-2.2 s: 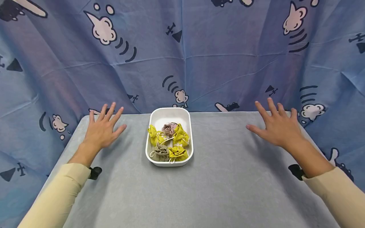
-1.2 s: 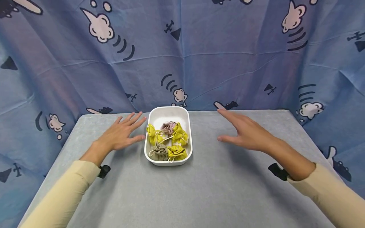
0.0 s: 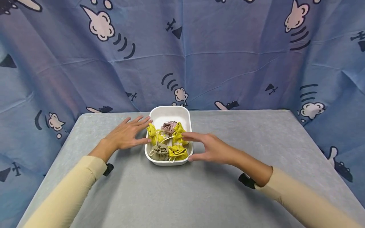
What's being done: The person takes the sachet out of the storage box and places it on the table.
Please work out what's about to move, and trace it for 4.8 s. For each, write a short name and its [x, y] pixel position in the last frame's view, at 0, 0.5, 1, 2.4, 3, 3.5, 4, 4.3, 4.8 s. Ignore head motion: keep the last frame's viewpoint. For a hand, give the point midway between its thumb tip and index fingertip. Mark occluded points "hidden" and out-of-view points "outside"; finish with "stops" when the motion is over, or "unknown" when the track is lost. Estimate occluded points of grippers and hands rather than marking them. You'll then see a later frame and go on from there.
yellow drawstring sachet: [178, 153] [178, 153] [178, 153] [180, 148] [191, 138] [210, 130] [224, 125] [227, 125] [229, 129]
right hand: [191, 147] [183, 149] [180, 150] [182, 141] [194, 128] [214, 120] [229, 115] [233, 115] [236, 119]

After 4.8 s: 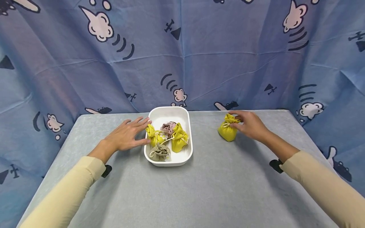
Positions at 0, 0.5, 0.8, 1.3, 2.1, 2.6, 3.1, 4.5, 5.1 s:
gray-green drawstring sachet: [161, 153] [161, 153] [161, 153] [161, 153] [161, 153] [161, 153] [159, 152] [164, 150] [173, 142]
right hand: [235, 119] [232, 115] [221, 115] [198, 126] [171, 143] [167, 149] [164, 149] [169, 143] [179, 132]

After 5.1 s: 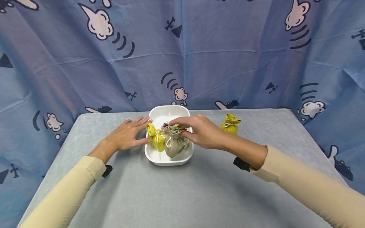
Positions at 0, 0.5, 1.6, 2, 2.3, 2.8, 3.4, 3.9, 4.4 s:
gray-green drawstring sachet: [175, 142] [193, 127] [207, 127] [211, 128] [212, 128] [211, 123] stops
right hand: [180, 131] [199, 118] [215, 118] [218, 118] [219, 118] [215, 114] [196, 118] [186, 126] [183, 131]

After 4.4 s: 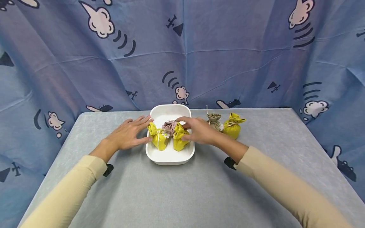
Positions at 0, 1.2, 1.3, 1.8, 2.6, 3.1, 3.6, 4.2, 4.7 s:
yellow drawstring sachet: [181, 137] [179, 139] [179, 139] [179, 137] [188, 124] [199, 122] [204, 129] [201, 135] [201, 137]
right hand: [184, 130] [181, 132] [181, 132] [181, 128] [192, 114] [203, 109] [209, 117] [207, 123] [206, 122]

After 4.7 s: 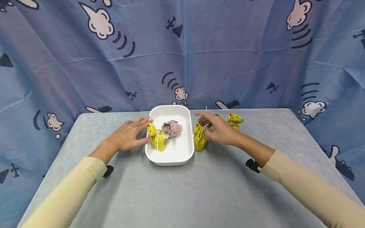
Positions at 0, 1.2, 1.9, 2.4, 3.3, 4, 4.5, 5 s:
pink drawstring sachet: [172, 129] [172, 129] [172, 129] [169, 128] [170, 129] [174, 131] [176, 129] [180, 124]
right hand: [205, 122] [179, 122] [171, 123] [171, 124] [173, 122] [174, 120] [176, 116] [182, 110]

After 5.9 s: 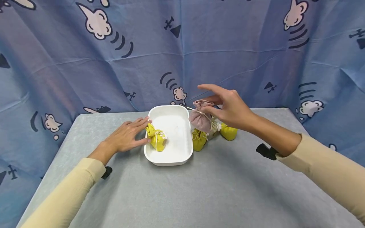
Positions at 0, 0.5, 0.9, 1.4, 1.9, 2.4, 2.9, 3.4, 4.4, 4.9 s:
pink drawstring sachet: [201, 117] [214, 120] [221, 125] [224, 132] [227, 135] [229, 138] [229, 141] [220, 150] stops
right hand: [206, 101] [219, 101] [226, 108] [230, 117] [232, 120] [234, 122] [235, 126] [225, 122] [184, 120] [169, 124]

